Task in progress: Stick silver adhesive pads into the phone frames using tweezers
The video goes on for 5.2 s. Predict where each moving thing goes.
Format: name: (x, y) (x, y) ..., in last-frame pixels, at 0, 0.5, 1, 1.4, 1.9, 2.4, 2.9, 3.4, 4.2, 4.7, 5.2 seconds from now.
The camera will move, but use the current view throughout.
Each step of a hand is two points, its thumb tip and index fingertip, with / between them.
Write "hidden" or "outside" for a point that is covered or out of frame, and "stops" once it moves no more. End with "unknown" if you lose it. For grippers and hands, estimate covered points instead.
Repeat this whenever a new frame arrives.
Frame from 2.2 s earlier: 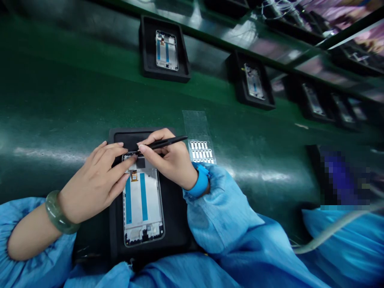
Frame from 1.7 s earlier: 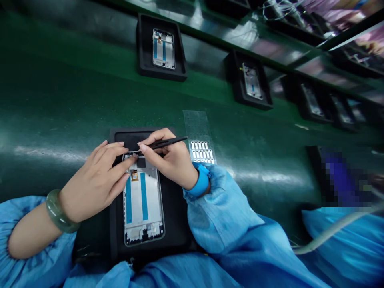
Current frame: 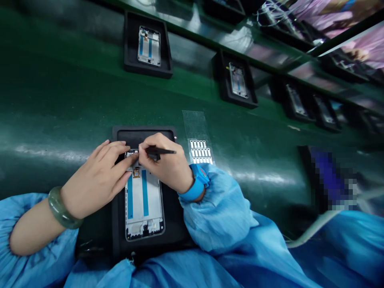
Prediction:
black tweezers: (157, 151) (162, 141) (161, 142) (157, 144) (155, 143) (159, 143) (186, 132) (164, 127) (215, 68) (233, 136) (230, 140)
black foam tray with phone frame: (148, 193) (148, 193) (148, 193) (148, 193) (148, 193) (148, 193) (148, 193) (149, 195) (194, 30) stops
black foam tray with phone frame: (149, 46) (149, 46) (149, 46) (149, 46) (149, 46) (149, 46) (149, 46) (149, 46) (94, 60) (138, 186) (139, 196)
left hand: (129, 172)/(136, 156) (128, 172)/(136, 156) (129, 171)/(135, 155) (128, 169)/(135, 155) (129, 167)/(135, 154) (129, 169)/(137, 155) (128, 169)/(136, 157) (117, 78)/(121, 60) (86, 121)/(84, 112) (142, 256)/(137, 250) (202, 195)/(206, 170)
right hand: (144, 146)/(144, 149) (142, 145)/(145, 144) (145, 142)/(148, 143) (143, 144)/(145, 145) (142, 145)/(144, 145) (145, 145)/(146, 145) (165, 129)/(162, 131) (159, 131)/(159, 125) (205, 72)/(198, 85) (220, 130)/(220, 132) (217, 135)/(219, 136)

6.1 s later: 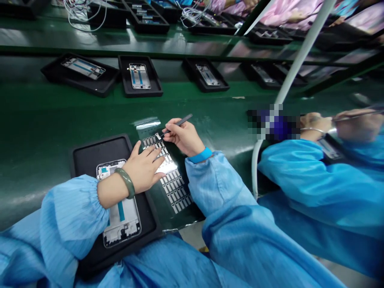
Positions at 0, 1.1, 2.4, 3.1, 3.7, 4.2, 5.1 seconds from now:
black tweezers: (177, 125) (124, 141) (121, 149) (123, 136) (117, 145) stops
small silver adhesive pad: (158, 137) (105, 159) (106, 165) hidden hidden hidden hidden
left hand: (165, 173)/(166, 159) (101, 189)/(100, 169) (99, 187)/(103, 170) (100, 183)/(105, 167) stops
right hand: (166, 124)/(168, 125) (107, 145)/(114, 144) (103, 157)/(109, 153) (104, 140)/(110, 139) (103, 152)/(104, 146) (103, 152)/(104, 148) (100, 153)/(103, 151)

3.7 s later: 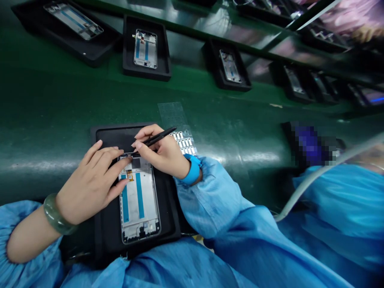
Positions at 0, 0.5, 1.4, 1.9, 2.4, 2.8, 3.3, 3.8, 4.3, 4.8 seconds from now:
black tweezers: (153, 140) (152, 141) (151, 142) (150, 143) (149, 145) (149, 143) (143, 139) (154, 141) (150, 145) (140, 141)
right hand: (136, 145)/(137, 138) (135, 146)/(136, 140) (133, 146)/(135, 144) (132, 147)/(134, 147) (131, 148)/(132, 147) (133, 146)/(133, 144) (131, 144)/(129, 142) (135, 146)/(137, 144) (131, 148)/(134, 148) (126, 147)/(125, 145)

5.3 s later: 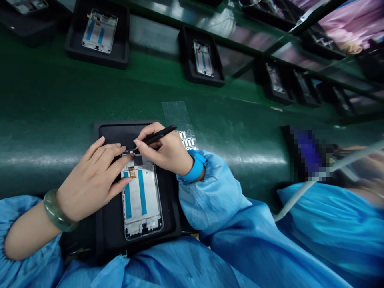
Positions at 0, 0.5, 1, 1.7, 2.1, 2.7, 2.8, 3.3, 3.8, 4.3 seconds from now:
black tweezers: (155, 138) (149, 141) (147, 122) (188, 104) (213, 93) (218, 129) (217, 128) (214, 129) (225, 127) (209, 129)
black foam tray with phone frame: (139, 190) (139, 190) (140, 193) (138, 68) (167, 44) stops
black foam tray with phone frame: (99, 32) (99, 32) (99, 32) (75, 13) (91, 108) (143, 196) stops
small silver adhesive pad: hidden hidden hidden hidden hidden (193, 138) (193, 138) (193, 138) (202, 135) (182, 147)
left hand: (129, 177)/(132, 155) (127, 176)/(131, 157) (123, 137)/(123, 116) (61, 51)/(57, 44) (79, 190)/(108, 167) (177, 217)/(177, 193) (180, 185)/(184, 162) (188, 163)/(188, 148) (188, 161)/(189, 147) (174, 146)/(166, 147)
right hand: (137, 142)/(139, 140) (135, 145)/(135, 144) (149, 126)/(148, 118) (177, 73)/(177, 80) (211, 79)/(197, 93) (205, 124)/(207, 127) (203, 126)/(204, 128) (202, 126)/(202, 127) (215, 123)/(210, 123) (196, 128)/(188, 121)

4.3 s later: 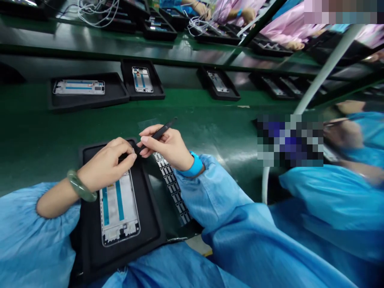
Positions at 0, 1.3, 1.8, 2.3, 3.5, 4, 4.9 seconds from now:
black tweezers: (156, 135) (134, 154) (132, 157) (131, 157) (128, 144) (125, 151) (124, 154)
small silver adhesive pad: (134, 152) (106, 162) (106, 165) (106, 165) hidden hidden hidden
left hand: (137, 153)/(134, 156) (103, 185)/(104, 173) (104, 188)/(105, 177) (104, 188)/(105, 176) (104, 185)/(110, 168) stops
right hand: (143, 136)/(143, 132) (113, 158)/(122, 157) (113, 162)/(121, 161) (113, 163)/(120, 162) (112, 149)/(117, 146) (111, 157)/(114, 153) (109, 159)/(112, 156)

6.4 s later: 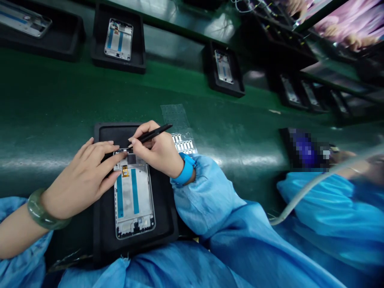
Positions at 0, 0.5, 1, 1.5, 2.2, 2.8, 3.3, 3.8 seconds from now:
black tweezers: (150, 135) (146, 139) (140, 153) (150, 139) (156, 124) (184, 71) (203, 94) (203, 130)
black foam tray with phone frame: (136, 192) (136, 192) (136, 192) (136, 192) (139, 188) (137, 76) (128, 31) (128, 31)
black foam tray with phone frame: (119, 40) (119, 40) (119, 40) (119, 40) (119, 40) outside (85, 122) (139, 198)
left hand: (117, 172)/(125, 154) (117, 171)/(124, 154) (118, 172)/(124, 155) (118, 171)/(124, 155) (100, 86)/(97, 66) (65, 61)/(69, 55) (89, 168)/(97, 162) (167, 251)/(166, 221)
right hand: (132, 141)/(134, 139) (131, 143)/(132, 143) (131, 148)/(127, 151) (135, 140)/(137, 140) (151, 127)/(151, 124) (175, 79)/(176, 85) (200, 79)/(184, 99) (191, 127)/(194, 129)

